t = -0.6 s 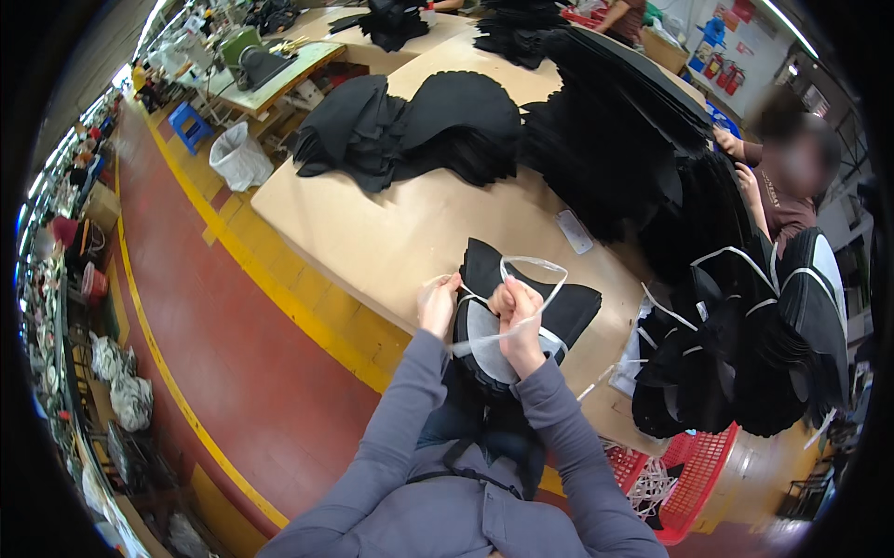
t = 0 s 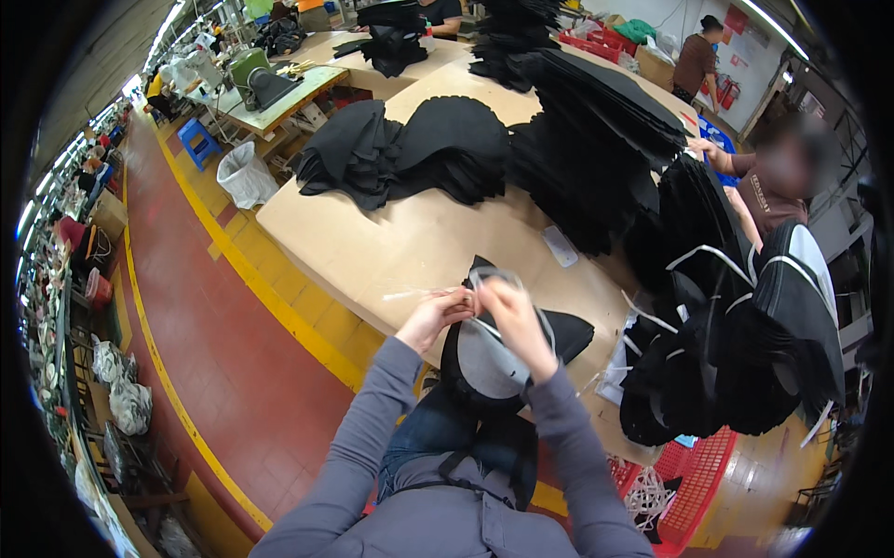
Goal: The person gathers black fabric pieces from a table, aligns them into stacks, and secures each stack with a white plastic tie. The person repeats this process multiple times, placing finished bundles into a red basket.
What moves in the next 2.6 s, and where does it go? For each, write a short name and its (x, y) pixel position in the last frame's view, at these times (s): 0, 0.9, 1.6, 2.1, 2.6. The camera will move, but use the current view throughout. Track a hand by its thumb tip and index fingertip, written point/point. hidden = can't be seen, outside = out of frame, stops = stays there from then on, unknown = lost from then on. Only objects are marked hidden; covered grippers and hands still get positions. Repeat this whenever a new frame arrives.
stack of black fabric pieces with grey patch: (508, 345) (508, 345) (519, 339) (553, 270) (842, 282)
white plastic tie: (475, 318) (473, 318) (464, 328) (420, 263) (792, 279)
left hand: (463, 288)/(473, 296) (463, 309)/(471, 308) (432, 284)/(429, 279) (425, 235)/(474, 241) (825, 255)/(760, 225)
right hand: (485, 288)/(485, 311) (481, 321)/(479, 319) (554, 377)/(557, 368) (568, 297)/(647, 278) (873, 293)/(854, 303)

